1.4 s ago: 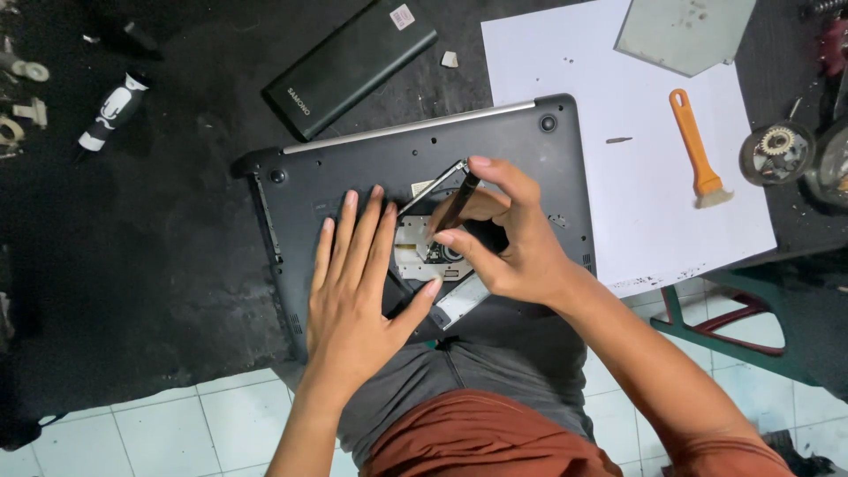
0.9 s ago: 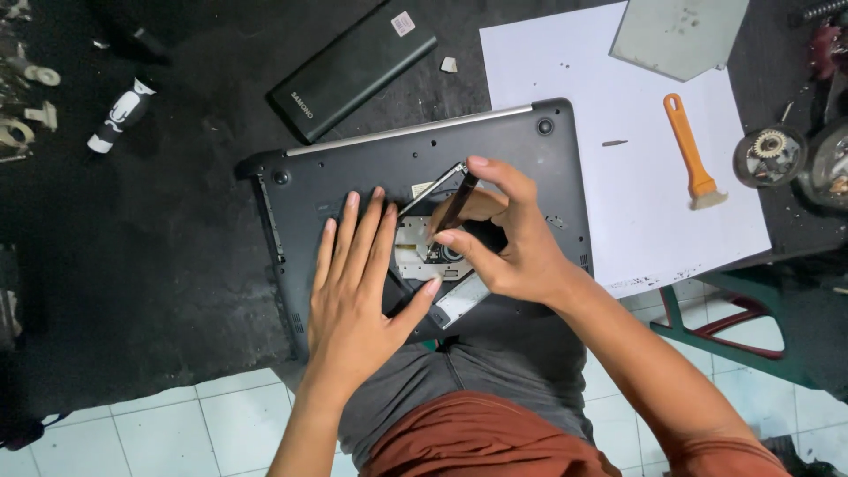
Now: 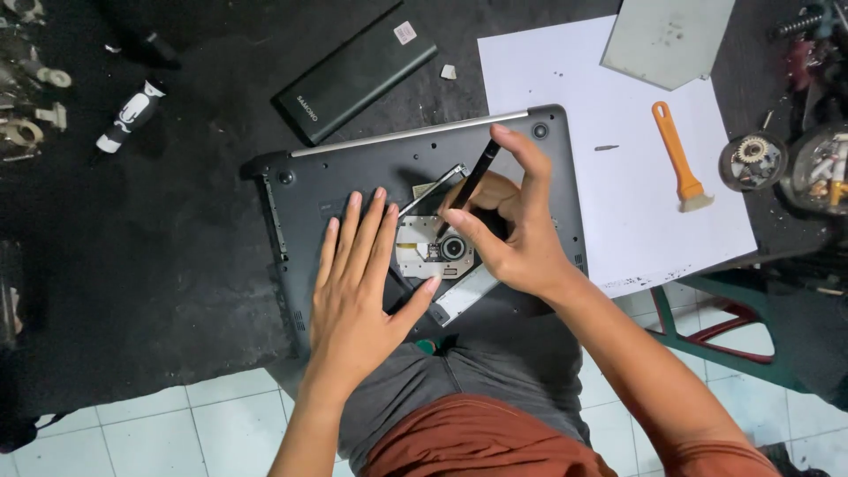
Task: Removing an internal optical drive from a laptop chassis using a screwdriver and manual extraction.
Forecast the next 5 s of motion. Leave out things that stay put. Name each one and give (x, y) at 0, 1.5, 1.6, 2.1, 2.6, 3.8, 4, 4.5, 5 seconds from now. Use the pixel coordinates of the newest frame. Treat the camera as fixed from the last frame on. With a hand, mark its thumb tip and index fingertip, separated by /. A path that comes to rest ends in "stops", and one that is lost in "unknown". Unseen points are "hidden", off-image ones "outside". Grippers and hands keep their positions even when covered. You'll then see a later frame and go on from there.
black precision screwdriver: (468, 187) (456, 197) (456, 198) (458, 197) (465, 193) (633, 205) stops
laptop optical drive: (444, 248) (444, 248) (444, 248) (444, 248) (444, 248) (443, 249) (444, 252) (480, 226) (471, 219)
left hand: (436, 279)/(396, 204) (434, 285)/(431, 258) (434, 284)/(431, 258) (433, 285)/(430, 265) (432, 285)/(429, 267) (447, 294)/(389, 226) (443, 292)/(388, 222) (449, 295)/(484, 275) (454, 285)/(507, 263)
right hand: (450, 212)/(491, 136) (440, 224)/(473, 135) (440, 225)/(472, 135) (440, 223)/(475, 137) (445, 215)/(488, 130) (636, 225)/(667, 191) (578, 265)/(586, 234) (546, 201)/(483, 184) (511, 211)/(471, 183)

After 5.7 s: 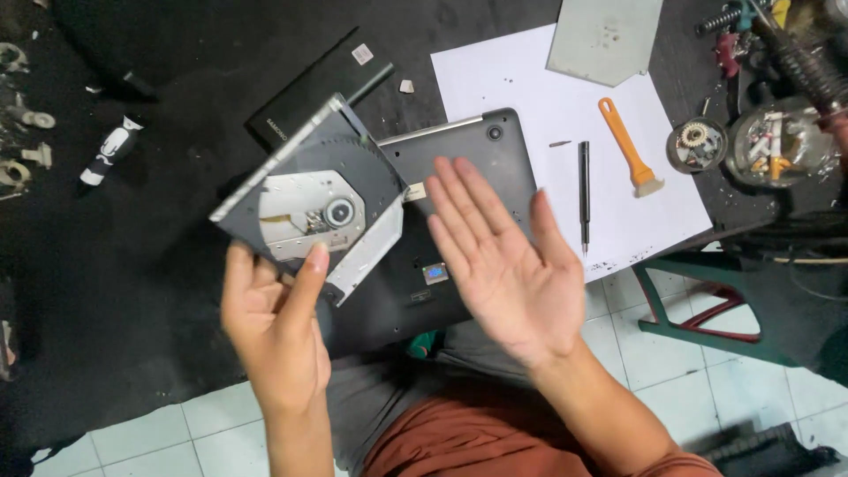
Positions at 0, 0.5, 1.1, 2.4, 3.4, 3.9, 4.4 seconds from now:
laptop optical drive: (315, 201) (399, 244) stops
left hand: (325, 250)/(279, 210) (392, 279)/(369, 223) (344, 302)/(309, 247) (406, 306)/(431, 309) (420, 306)/(431, 303) (435, 337)/(417, 314) (432, 337)/(405, 322)
right hand: (539, 191)/(456, 163) (547, 197)/(478, 170) (537, 187)/(472, 160) (598, 188)/(576, 174) (444, 319)/(432, 303) (435, 352)/(442, 348) (432, 347)/(431, 338)

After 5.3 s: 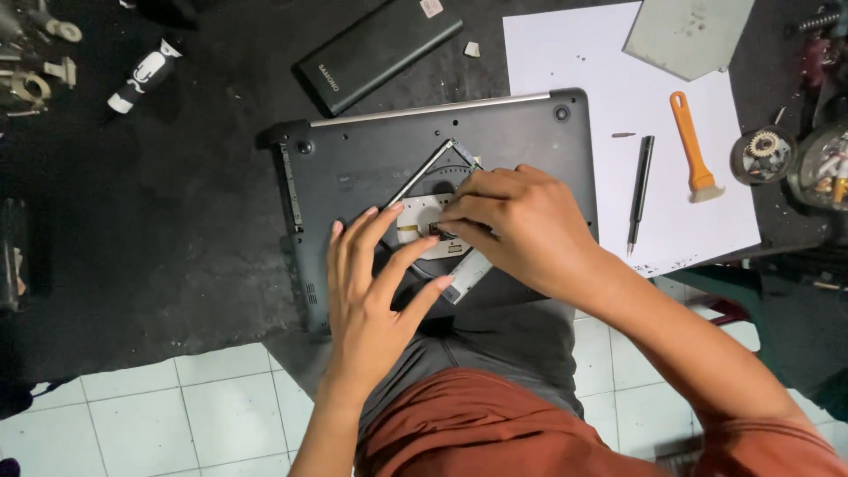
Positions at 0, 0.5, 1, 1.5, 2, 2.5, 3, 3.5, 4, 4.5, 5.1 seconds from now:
black precision screwdriver: (640, 193) (640, 193) (640, 193) (642, 188) (557, 232) (508, 225) (506, 233) (505, 247) (509, 246) (508, 246) (502, 243)
right hand: (444, 224)/(446, 215) (461, 210)/(448, 223) (496, 206)/(496, 187) (628, 190)/(660, 214) (535, 235)/(534, 228) (484, 228)/(486, 220) (480, 234)/(483, 224) (473, 240)/(464, 240) (477, 238)/(469, 246) (474, 237)/(466, 247) (475, 243)/(490, 233)

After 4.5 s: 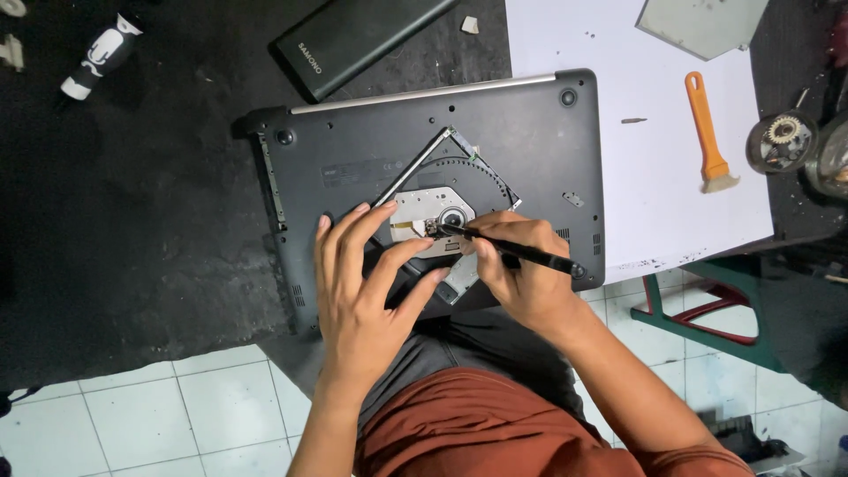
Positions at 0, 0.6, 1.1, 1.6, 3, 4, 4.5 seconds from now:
black precision screwdriver: (509, 248) (503, 246) (502, 246) (506, 250) (493, 261) stops
right hand: (473, 238)/(463, 246) (474, 245)/(490, 234) (473, 245)/(489, 232) (476, 245)/(479, 237) (470, 254)/(482, 243) stops

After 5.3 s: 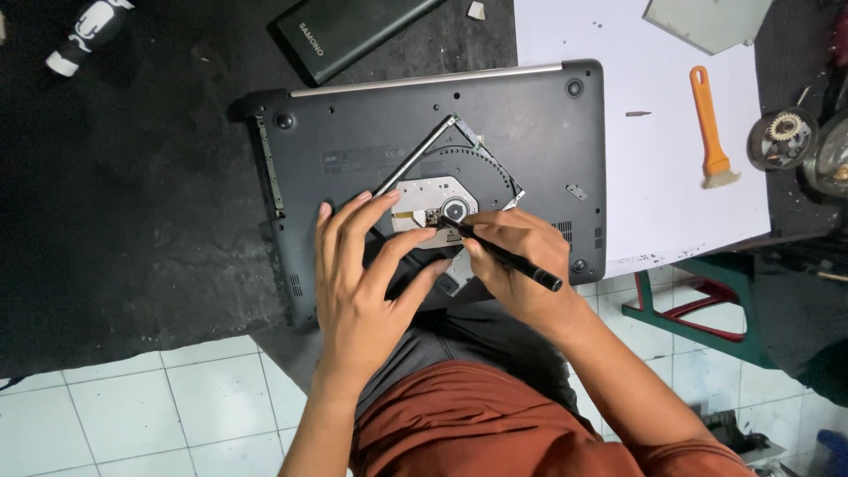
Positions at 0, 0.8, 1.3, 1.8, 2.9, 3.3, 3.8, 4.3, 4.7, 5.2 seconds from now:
black precision screwdriver: (501, 252) (497, 254) (495, 255) (495, 256) (497, 254) (498, 254) (497, 253) (503, 250) (530, 236) (539, 230)
right hand: (471, 244)/(483, 235) (468, 245)/(482, 239) (468, 248)/(485, 240) (466, 247)/(483, 240) (468, 248)/(482, 237) (469, 246)/(484, 237) (470, 246)/(483, 236) (471, 243)/(490, 233) (498, 232)/(478, 238) (516, 229)/(523, 222)

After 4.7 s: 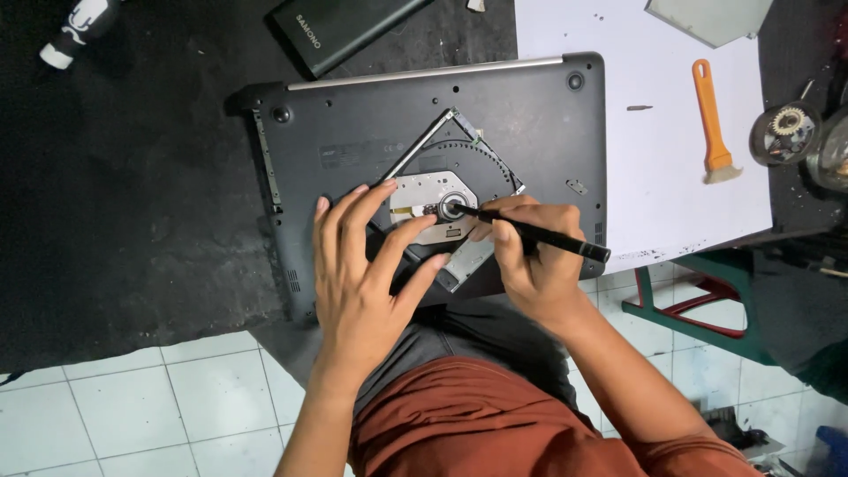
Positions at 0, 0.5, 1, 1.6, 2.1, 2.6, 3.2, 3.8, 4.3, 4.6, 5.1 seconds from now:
black precision screwdriver: (530, 231) (539, 224) (710, 218) (715, 238) (660, 252) (557, 200) (524, 215) (514, 218) (506, 256) (517, 230) (571, 172)
laptop optical drive: (445, 200) (445, 200) (445, 202) (452, 205) (463, 211) (453, 210) stops
left hand: (442, 251)/(430, 220) (442, 248)/(432, 212) (466, 279)/(416, 193) (471, 299)/(428, 196) (434, 258)/(407, 197) (470, 292)/(422, 166) (469, 291)/(425, 170) (469, 290)/(425, 173) (472, 292)/(423, 169) (471, 288)/(423, 168) (470, 288)/(457, 187)
right hand: (497, 227)/(477, 233) (516, 224)/(523, 217) (691, 209)/(688, 191) (712, 243)/(684, 207) (631, 256)/(624, 243) (519, 212)/(632, 173) (512, 230)/(565, 216) (500, 232)/(546, 206) (496, 252)/(543, 253) (492, 232)/(558, 252) (531, 184)/(538, 160)

